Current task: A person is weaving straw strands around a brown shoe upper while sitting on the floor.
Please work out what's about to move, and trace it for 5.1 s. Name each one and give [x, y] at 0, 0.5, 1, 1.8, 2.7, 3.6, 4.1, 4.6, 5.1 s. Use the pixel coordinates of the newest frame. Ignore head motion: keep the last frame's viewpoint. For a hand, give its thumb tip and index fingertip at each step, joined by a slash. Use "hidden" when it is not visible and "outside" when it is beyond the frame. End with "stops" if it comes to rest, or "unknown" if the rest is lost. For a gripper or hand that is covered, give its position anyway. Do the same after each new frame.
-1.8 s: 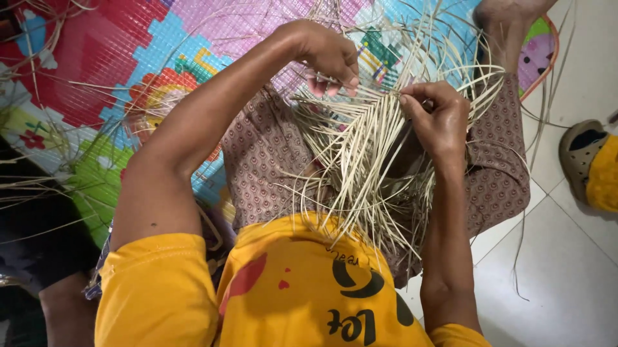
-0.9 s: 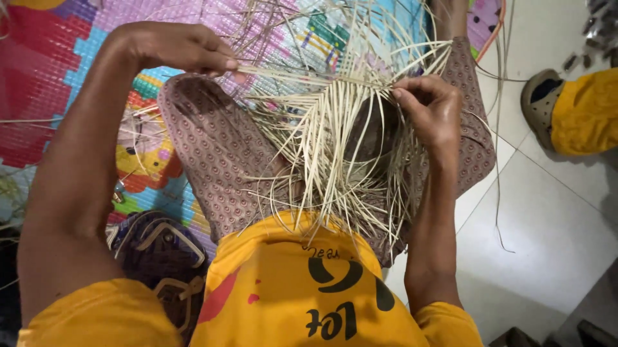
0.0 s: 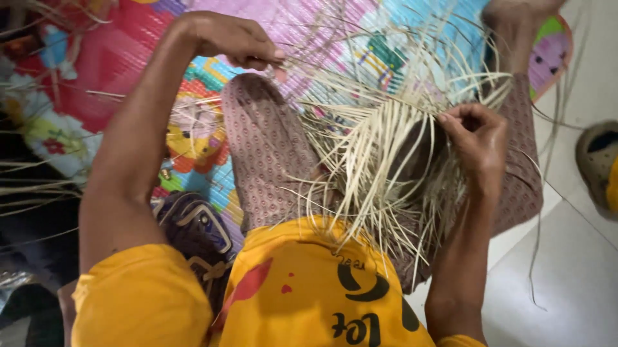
woven straw piece on brown form: [404, 154] [396, 158] [399, 160] [404, 162] [405, 165] [398, 160] [405, 162] [406, 164] [412, 164]
left hand: [282, 57]/[270, 81] [348, 51]/[335, 21] [427, 117]/[409, 67] [420, 118]/[417, 110] [419, 122]/[410, 115] [419, 120]/[413, 109] [421, 119]/[417, 106] [424, 123]/[420, 114] [423, 124]/[416, 112]
right hand: [441, 118]/[447, 115] [438, 125]/[445, 122] [436, 122]/[445, 127] [439, 128]/[445, 128] [460, 110]/[466, 111] [408, 142]/[409, 152] [504, 236]/[490, 237] [529, 326]/[520, 312] [534, 336]/[531, 323]

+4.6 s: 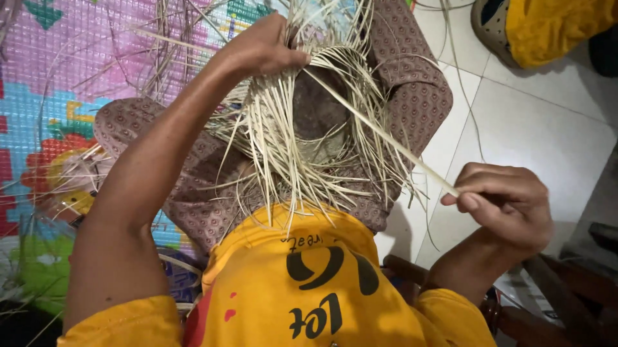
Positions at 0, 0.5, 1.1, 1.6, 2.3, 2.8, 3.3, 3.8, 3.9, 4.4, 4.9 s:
woven straw piece on brown form: [311, 111] [315, 109] [307, 106] [301, 97] [304, 98] [317, 94] [325, 96] [327, 97] [324, 98] [321, 103] [312, 97]
left hand: [304, 63]/[295, 57] [304, 65]/[288, 56] [296, 54]/[294, 45] [293, 47]/[286, 18] [303, 46]/[281, 9] [311, 47]/[293, 33] [318, 49]/[296, 42] [315, 53]/[301, 46] [315, 53]/[305, 50] [304, 55]/[295, 50] [293, 48]/[257, 47]
right hand: [463, 204]/[450, 197] [474, 208]/[466, 200] [504, 164]/[501, 160] [425, 95]/[426, 105] [319, 94]/[320, 91] [430, 166]/[425, 161] [452, 197]/[446, 202] [446, 185]/[440, 183] [447, 178]/[452, 167] [320, 141]/[316, 129] [326, 79]/[323, 60]

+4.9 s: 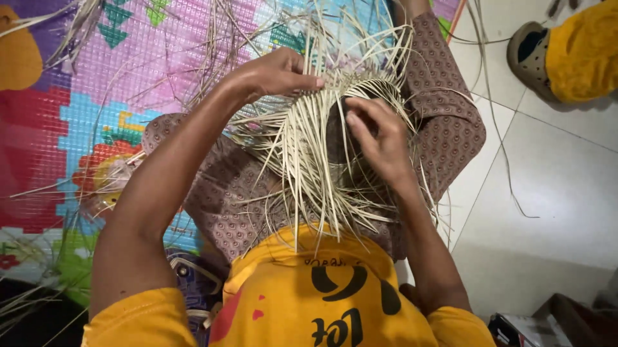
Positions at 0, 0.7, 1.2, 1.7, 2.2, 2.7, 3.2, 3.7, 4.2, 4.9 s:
left hand: [322, 88]/[288, 86] [333, 92]/[307, 53] [341, 93]/[321, 60] [335, 78]/[314, 68] [319, 88]/[285, 80] [316, 88]/[296, 82] [314, 94]/[301, 91] [319, 91]/[302, 93] [320, 88]/[310, 90] [328, 83]/[306, 89]
right hand: [350, 118]/[348, 101] [338, 122]/[340, 103] [340, 122]/[340, 103] [343, 121]/[341, 104] [337, 133]/[330, 126] [333, 115]/[347, 93] [335, 70]/[333, 71] [323, 93]/[324, 94] [333, 59]/[333, 60] [329, 92]/[327, 85]

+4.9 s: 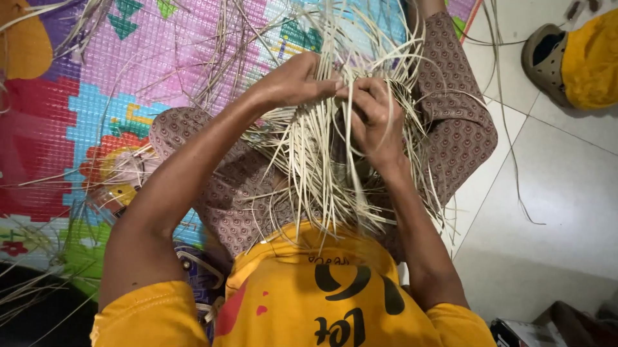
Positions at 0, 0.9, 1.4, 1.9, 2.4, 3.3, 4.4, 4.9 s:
left hand: [345, 86]/[322, 91] [343, 90]/[336, 93] [343, 88]/[340, 87] [343, 85]/[332, 85] [344, 84]/[327, 91] [344, 88]/[339, 83] stops
right hand: [345, 95]/[343, 89] [348, 88]/[353, 83] [349, 89]/[353, 82] [349, 108]/[351, 104] [351, 105]/[345, 103] [363, 81]/[364, 71] [354, 83]/[355, 81] [353, 79]/[360, 71]

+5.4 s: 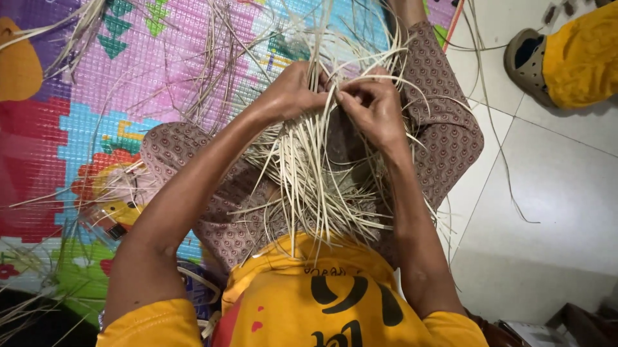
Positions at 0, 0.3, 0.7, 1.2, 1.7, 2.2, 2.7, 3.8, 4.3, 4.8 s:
right hand: [339, 94]/[341, 95] [345, 93]/[345, 88] [351, 90]/[349, 88] [343, 96]/[345, 92] [347, 89]/[346, 79] [342, 93]/[344, 85] [338, 92]/[340, 85] [341, 88]/[344, 88] [344, 114]/[344, 111] [346, 109]/[345, 106]

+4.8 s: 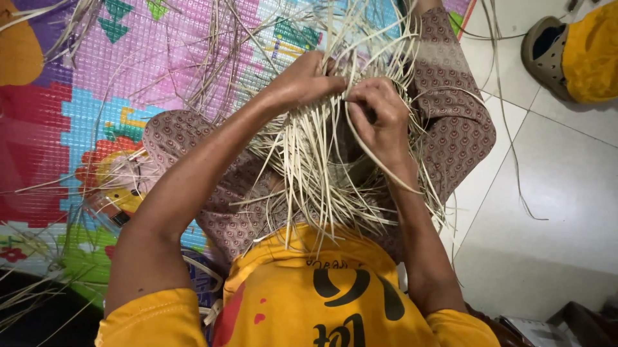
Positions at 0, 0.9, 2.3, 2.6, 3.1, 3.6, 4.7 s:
woven straw piece on brown form: [346, 133] [346, 131] [360, 140] [373, 141] [360, 141] [337, 127] [335, 135]
left hand: [344, 85]/[334, 84] [343, 87]/[333, 94] [358, 95]/[346, 93] [368, 104]/[354, 100] [355, 94]/[341, 88] [344, 68]/[329, 73] [316, 89]/[285, 92]
right hand: [351, 101]/[350, 99] [358, 68]/[358, 68] [416, 145]/[408, 152] [525, 189]/[510, 185] [568, 212]/[572, 199] [344, 111]/[324, 108] [328, 150]/[316, 141]

